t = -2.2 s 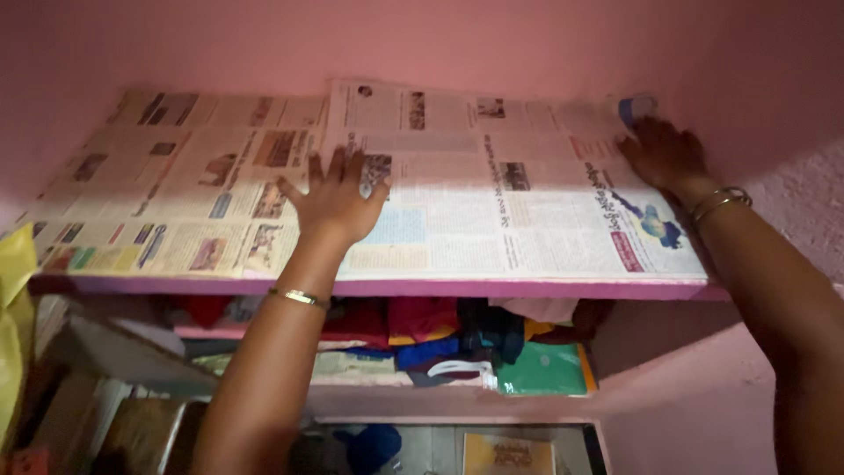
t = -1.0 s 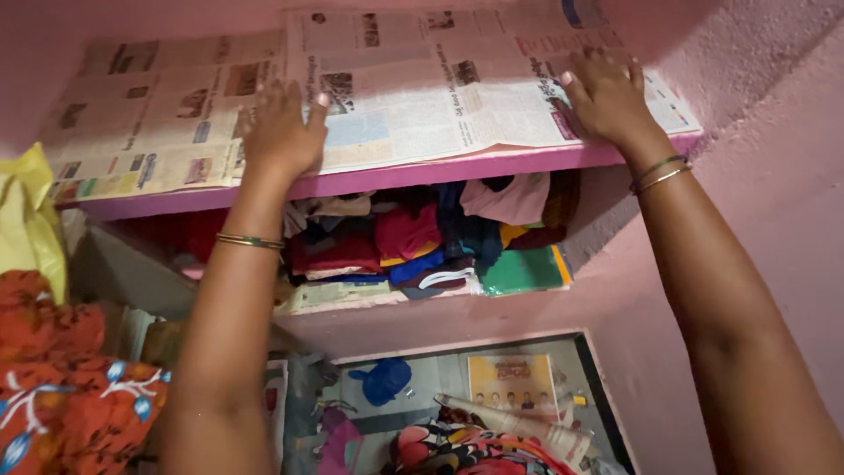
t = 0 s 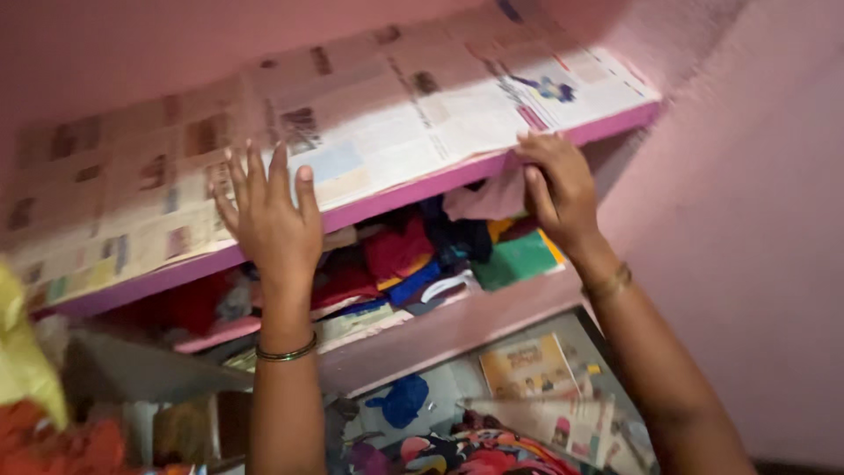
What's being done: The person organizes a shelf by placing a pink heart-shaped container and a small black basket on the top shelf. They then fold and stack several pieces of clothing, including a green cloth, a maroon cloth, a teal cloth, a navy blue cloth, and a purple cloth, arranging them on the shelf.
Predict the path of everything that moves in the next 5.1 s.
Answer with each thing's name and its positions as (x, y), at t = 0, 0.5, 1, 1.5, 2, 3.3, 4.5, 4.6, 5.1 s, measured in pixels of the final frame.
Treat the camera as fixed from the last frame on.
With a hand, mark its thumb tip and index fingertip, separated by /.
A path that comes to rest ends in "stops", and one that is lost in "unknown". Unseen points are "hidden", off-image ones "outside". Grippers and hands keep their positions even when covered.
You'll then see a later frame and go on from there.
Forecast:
purple box with pink heart-shaped container: hidden outside outside outside outside outside (426, 175) (397, 123) (381, 84)
left hand: (305, 171)/(281, 148) (492, 166)/(464, 123) (514, 160)/(470, 122) (503, 152)/(458, 95) (761, 410)/(814, 372) outside (350, 167)/(358, 150) (332, 117)/(343, 120) (325, 108)/(334, 118)
right hand: (529, 167)/(521, 155) (740, 447)/(740, 441) (668, 412)/(662, 400) (578, 351)/(575, 340) outside outside (504, 136)/(486, 114) (467, 88)/(457, 80) (437, 58)/(435, 60)

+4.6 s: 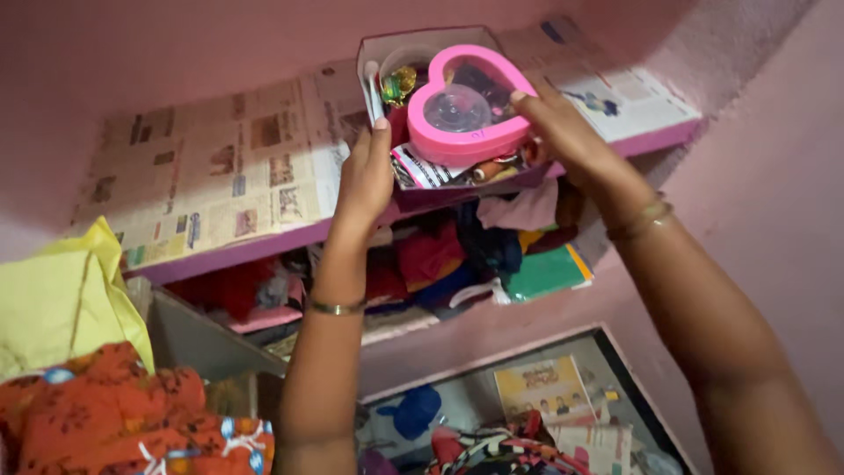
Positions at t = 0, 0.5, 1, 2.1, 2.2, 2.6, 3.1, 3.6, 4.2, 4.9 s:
purple box with pink heart-shaped container: (451, 119) (432, 90) (118, 281) (118, 281) (118, 281) (118, 281) (118, 281) (118, 281) (318, 110) (508, 71)
pale pink lidded container: hidden hidden outside outside outside (191, 372) (290, 322) (239, 237) (185, 172) (217, 147)
left hand: (380, 123)/(388, 130) (371, 120)/(377, 132) (361, 260)/(370, 253) outside/(95, 462) outside/(51, 467) (297, 331)/(237, 282) (289, 301)/(223, 281) (225, 263)/(200, 244) (161, 190)/(133, 161) (298, 195)/(236, 156)
right hand: (518, 97)/(506, 93) (484, 76)/(480, 81) (425, 196)/(425, 214) outside (52, 286)/(65, 255) (297, 321)/(284, 284) (351, 292)/(342, 270) (359, 243)/(346, 213) (405, 191)/(394, 170) (551, 133)/(557, 111)

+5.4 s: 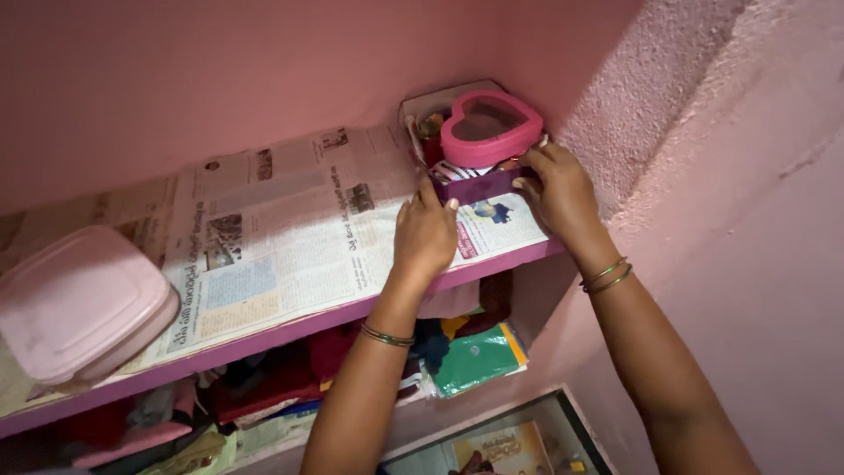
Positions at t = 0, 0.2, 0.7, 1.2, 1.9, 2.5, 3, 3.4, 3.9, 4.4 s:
purple box with pink heart-shaped container: (475, 142) (477, 139) (493, 136) (484, 161) stops
small black basket with bottle and cards: hidden hidden hidden hidden hidden hidden hidden hidden outside (288, 428)
small dark grey perforated basket: hidden hidden hidden hidden hidden hidden hidden hidden outside (292, 431)
left hand: (453, 205)/(419, 174) (450, 202)/(420, 161) (435, 170)/(444, 168) (454, 193)/(464, 178) outside/(254, 469) outside unknown
right hand: (514, 186)/(521, 161) (517, 183)/(526, 159) (552, 178)/(552, 158) (546, 228)/(550, 207) outside/(265, 474) outside outside outside outside (383, 402)/(386, 347)

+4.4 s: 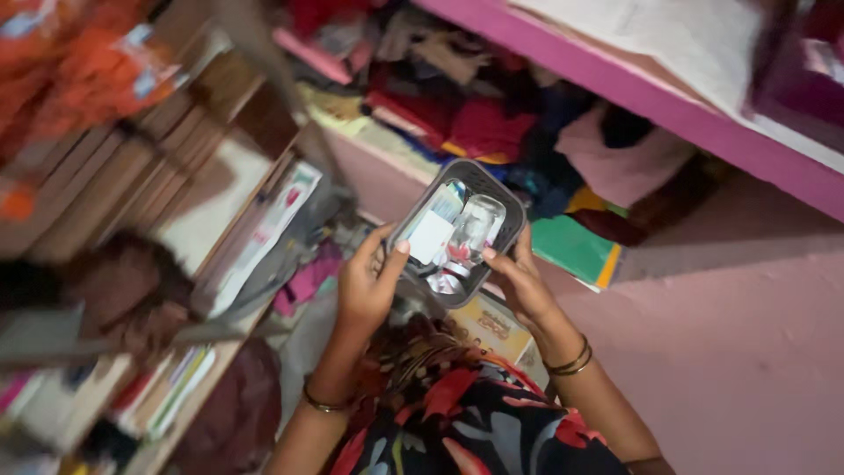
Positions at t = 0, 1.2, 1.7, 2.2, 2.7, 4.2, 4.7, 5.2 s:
small black basket with bottle and cards: (456, 234) (485, 190) (501, 201) (506, 199) (504, 212) (509, 216) (526, 200) (529, 192)
small dark grey perforated basket: (456, 237) (492, 160) (504, 173) (510, 172) (511, 171) (517, 180) (526, 184) (526, 184)
left hand: (406, 245)/(404, 229) (437, 179)/(470, 162) (447, 179)/(479, 161) (452, 180)/(484, 159) (457, 179)/(486, 159) (466, 177)/(493, 161) (469, 160)/(495, 155) (466, 156)/(491, 157)
right hand: (491, 256)/(509, 211) (518, 204)/(528, 192) (572, 200)/(570, 193) (533, 209)/(546, 183) (545, 225)/(547, 212) (556, 222)/(554, 208) (583, 207)/(591, 201) (591, 194)/(602, 196)

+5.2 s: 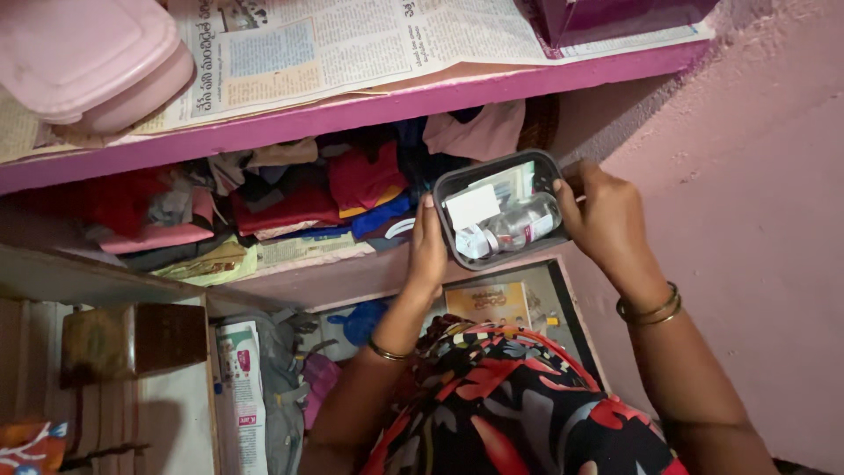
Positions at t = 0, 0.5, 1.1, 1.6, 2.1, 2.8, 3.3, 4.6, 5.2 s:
small black basket with bottle and cards: (502, 208) (505, 203) (642, 143) (697, 105) outside outside outside outside outside
small dark grey perforated basket: (502, 214) (505, 210) (492, 226) (521, 289) (544, 185) (525, 198) (518, 193) (506, 190) (510, 196)
left hand: (427, 200)/(449, 188) (431, 209)/(442, 195) (436, 218)/(440, 188) (484, 214)/(485, 202) (529, 107)/(531, 87) (523, 116)/(522, 106) (525, 114)/(528, 96) (521, 111)/(524, 110) (524, 111)/(529, 101)
right hand: (559, 185)/(569, 181) (563, 176)/(578, 166) (720, 127)/(734, 98) (797, 78)/(807, 43) outside outside outside outside outside

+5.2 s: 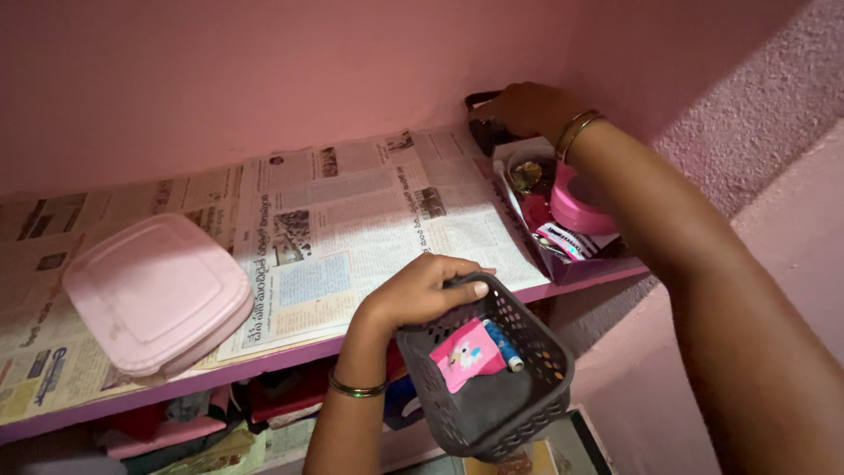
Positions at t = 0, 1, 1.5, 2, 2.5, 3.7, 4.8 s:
purple box with pink heart-shaped container: (557, 211) (557, 211) (557, 211) (557, 211) (557, 211) (557, 211) (574, 226)
small black basket with bottle and cards: (488, 119) (624, 193) stops
small dark grey perforated basket: (485, 364) (517, 350) (543, 321) (623, 436) (612, 430) (627, 469) (673, 424)
small pink packet: (467, 355) (467, 355) (467, 355) (556, 415) (579, 416) outside (641, 438)
blue thread spool: (502, 344) (502, 344) (502, 344) (502, 344) (624, 422) (614, 446) (614, 446)
left hand: (486, 290)/(494, 276) (512, 281)/(510, 282) (477, 288)/(473, 275) (548, 391)/(551, 360) (541, 393)/(545, 368) (550, 430)/(547, 404) (547, 301)/(521, 280)
right hand: (514, 119)/(470, 119) (693, 431)/(673, 417) outside/(681, 459) (583, 453)/(586, 389) (616, 435)/(616, 411) outside outside/(676, 460)

